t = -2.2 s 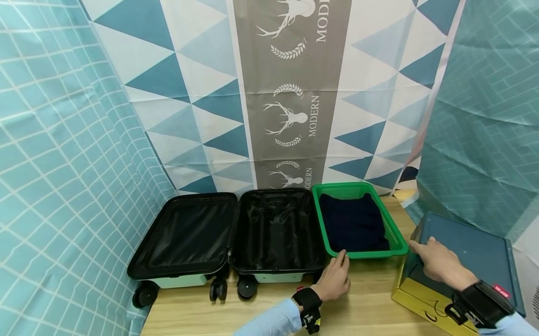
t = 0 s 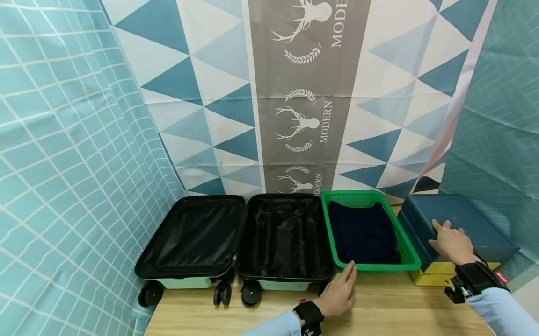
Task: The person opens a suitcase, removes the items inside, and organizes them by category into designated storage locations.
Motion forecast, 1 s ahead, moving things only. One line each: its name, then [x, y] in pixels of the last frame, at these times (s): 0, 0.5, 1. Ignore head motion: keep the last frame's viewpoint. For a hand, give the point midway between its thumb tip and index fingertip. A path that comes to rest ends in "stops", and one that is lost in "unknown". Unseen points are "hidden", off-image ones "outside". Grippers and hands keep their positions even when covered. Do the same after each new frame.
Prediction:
blue and yellow drawer box: [455, 235] [442, 220] [440, 218]
right hand: [434, 234] [424, 221] [427, 222]

